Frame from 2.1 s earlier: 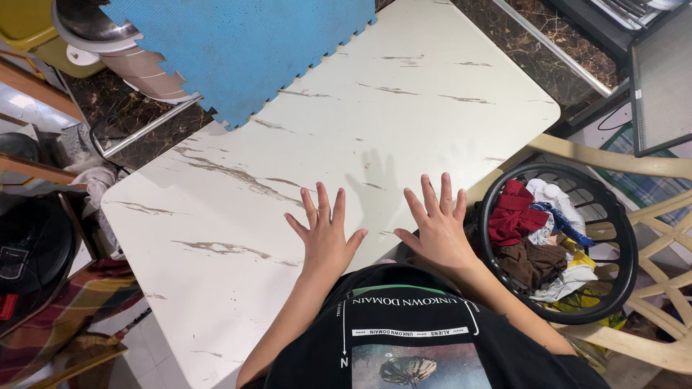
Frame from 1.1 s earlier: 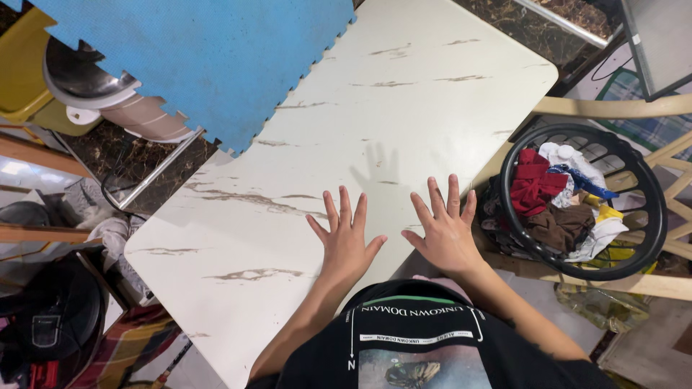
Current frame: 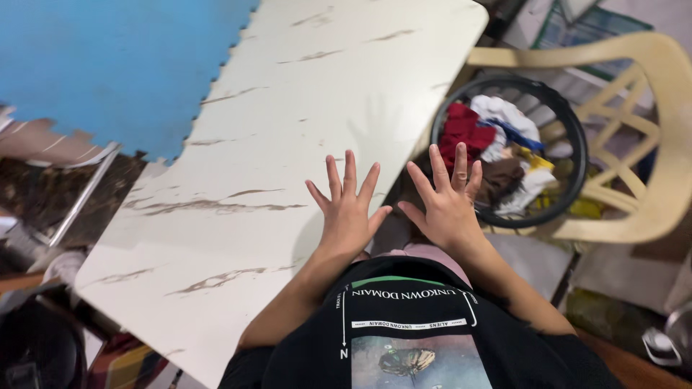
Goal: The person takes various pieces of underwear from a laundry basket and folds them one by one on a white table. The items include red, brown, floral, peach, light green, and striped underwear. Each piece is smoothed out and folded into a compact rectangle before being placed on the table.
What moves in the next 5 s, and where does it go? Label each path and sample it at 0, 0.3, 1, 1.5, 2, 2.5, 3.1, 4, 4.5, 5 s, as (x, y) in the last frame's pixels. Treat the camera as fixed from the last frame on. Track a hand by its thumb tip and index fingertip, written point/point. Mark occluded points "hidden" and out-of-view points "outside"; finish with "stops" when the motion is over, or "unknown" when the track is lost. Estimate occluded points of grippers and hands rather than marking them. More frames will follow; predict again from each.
red underwear: (463, 132) (463, 132) (508, 175) (566, 196) (521, 139) (372, 154) (364, 170) (360, 133) (366, 130) (339, 118)
left hand: (390, 212)/(377, 167) (431, 225)/(432, 187) (473, 174)/(473, 157) (533, 176)/(526, 175) (398, 120)/(397, 122) (343, 211)/(327, 186) (376, 214)/(363, 187) (266, 153)/(263, 154) (279, 165)/(270, 153) (278, 186)/(258, 173)
right hand: (402, 206)/(411, 168) (472, 218)/(486, 190) (497, 213)/(500, 200) (535, 212)/(535, 200) (568, 151)/(586, 141) (415, 187)/(414, 177) (382, 137)/(379, 131) (437, 82)/(435, 75) (456, 85)/(457, 71) (422, 133)/(429, 116)

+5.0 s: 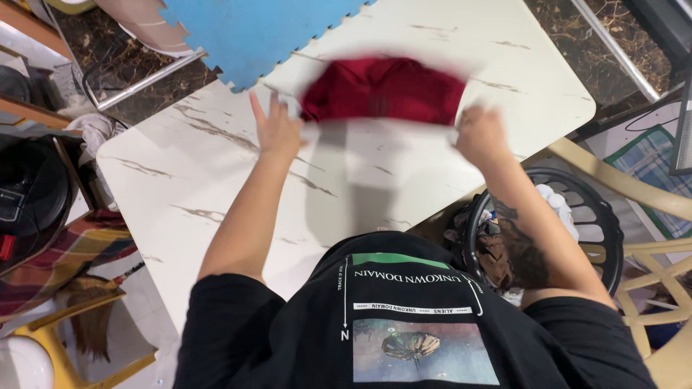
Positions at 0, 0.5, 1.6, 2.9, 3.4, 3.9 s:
red underwear: (384, 92) (401, 108) (382, 107) (385, 147) (388, 146) (382, 122)
left hand: (305, 143)/(291, 124) (311, 107)/(307, 98) (343, 161)/(341, 167) (357, 91)/(344, 75) (364, 112)/(355, 89) (368, 134)/(358, 111)
right hand: (452, 143)/(465, 130) (492, 112)/(500, 106) (385, 174)/(381, 160) (414, 75)/(421, 65) (371, 110)/(376, 84) (391, 135)/(401, 111)

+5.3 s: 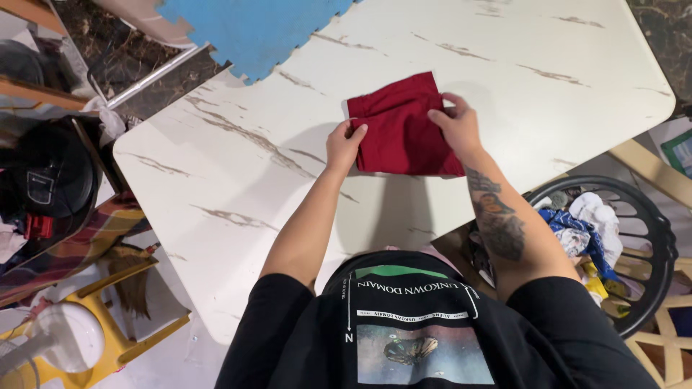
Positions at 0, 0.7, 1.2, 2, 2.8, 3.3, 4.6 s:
red underwear: (402, 128) (413, 123) (406, 116) (414, 72) (392, 148) (385, 148) (445, 18)
left hand: (364, 128)/(359, 125) (385, 140)/(378, 115) (384, 101)/(380, 86) (364, 78)/(356, 53) (351, 144)/(339, 135) (348, 143)/(342, 133) (410, 34)/(395, 29)
right hand: (434, 115)/(441, 100) (383, 134)/(381, 108) (451, 150)/(453, 147) (456, 107)/(474, 98) (432, 152)/(437, 142) (423, 152)/(419, 139) (473, 12)/outside

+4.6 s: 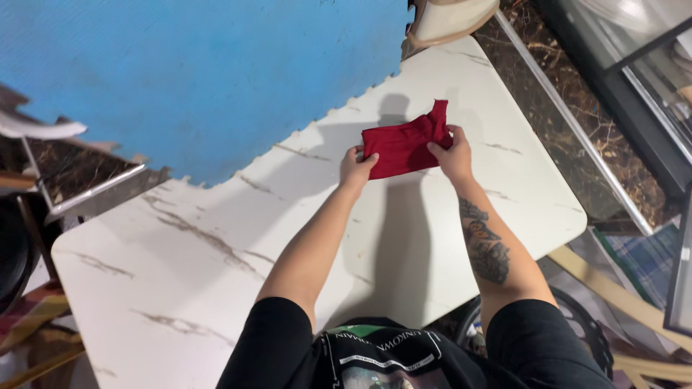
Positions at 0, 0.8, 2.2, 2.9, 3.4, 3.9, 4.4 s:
red underwear: (407, 145) (208, 356) stops
brown underwear: (503, 363) (503, 363) (503, 363) (459, 360) (355, 361) (193, 339) (263, 334)
left hand: (377, 153)/(365, 146) (402, 144)/(370, 115) (463, 361)/(467, 351) (467, 352)/(464, 322) (282, 344)/(278, 336) (249, 319)/(243, 319) (155, 327)/(174, 323)
right hand: (429, 142)/(444, 126) (446, 127)/(483, 113) (486, 371)/(487, 365) (469, 340)/(467, 331) (387, 325)/(389, 311) (296, 320)/(282, 301) (352, 306)/(360, 288)

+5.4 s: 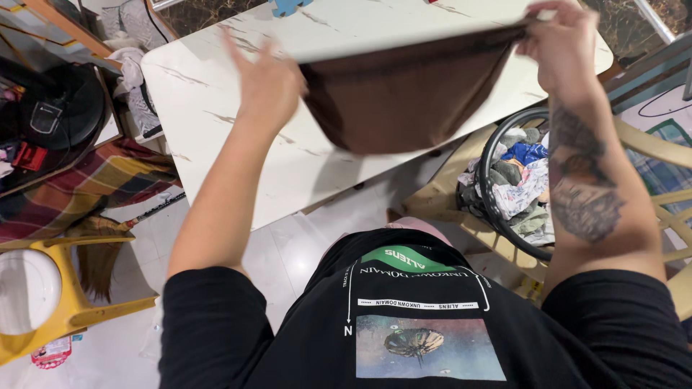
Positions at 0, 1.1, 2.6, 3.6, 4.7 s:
brown underwear: (402, 95) (365, 24) (354, 136) (347, 120) (348, 128)
left hand: (290, 83)/(292, 94) (230, 56)/(224, 45) (290, 134)/(284, 133) (277, 140)/(264, 143) (303, 121)/(303, 116)
right hand: (531, 22)/(531, 10) (505, 8)/outside (413, 103)/(415, 97) (418, 99)/(425, 96) (381, 95)/(378, 84)

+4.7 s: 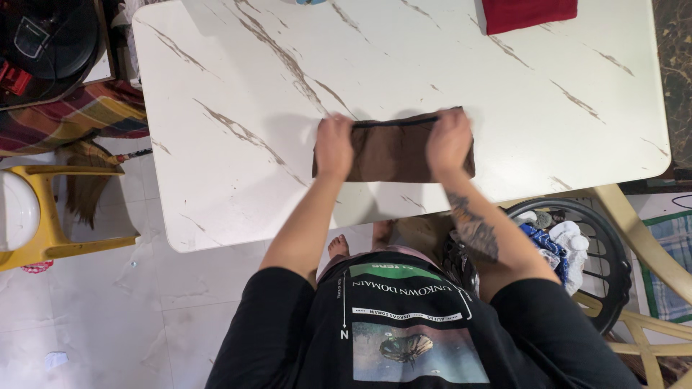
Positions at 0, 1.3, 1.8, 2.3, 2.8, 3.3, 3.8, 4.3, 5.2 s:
brown underwear: (391, 149) (387, 149) (396, 143) (387, 139) (401, 53) (393, 131) (394, 142) (394, 136) (396, 146)
left hand: (347, 127)/(348, 122) (344, 148)/(329, 121) (396, 137)/(389, 116) (390, 102)/(386, 89) (380, 66)/(371, 39) (373, 149)/(356, 142) (369, 163)/(357, 154) (393, 160)/(396, 139) (394, 117)/(388, 89)
right hand: (434, 124)/(435, 112) (429, 137)/(443, 113) (406, 171)/(398, 179) (432, 126)/(436, 129) (428, 82)/(442, 61) (415, 151)/(425, 145) (418, 175)/(421, 169) (391, 169)/(398, 144) (381, 188)/(380, 162)

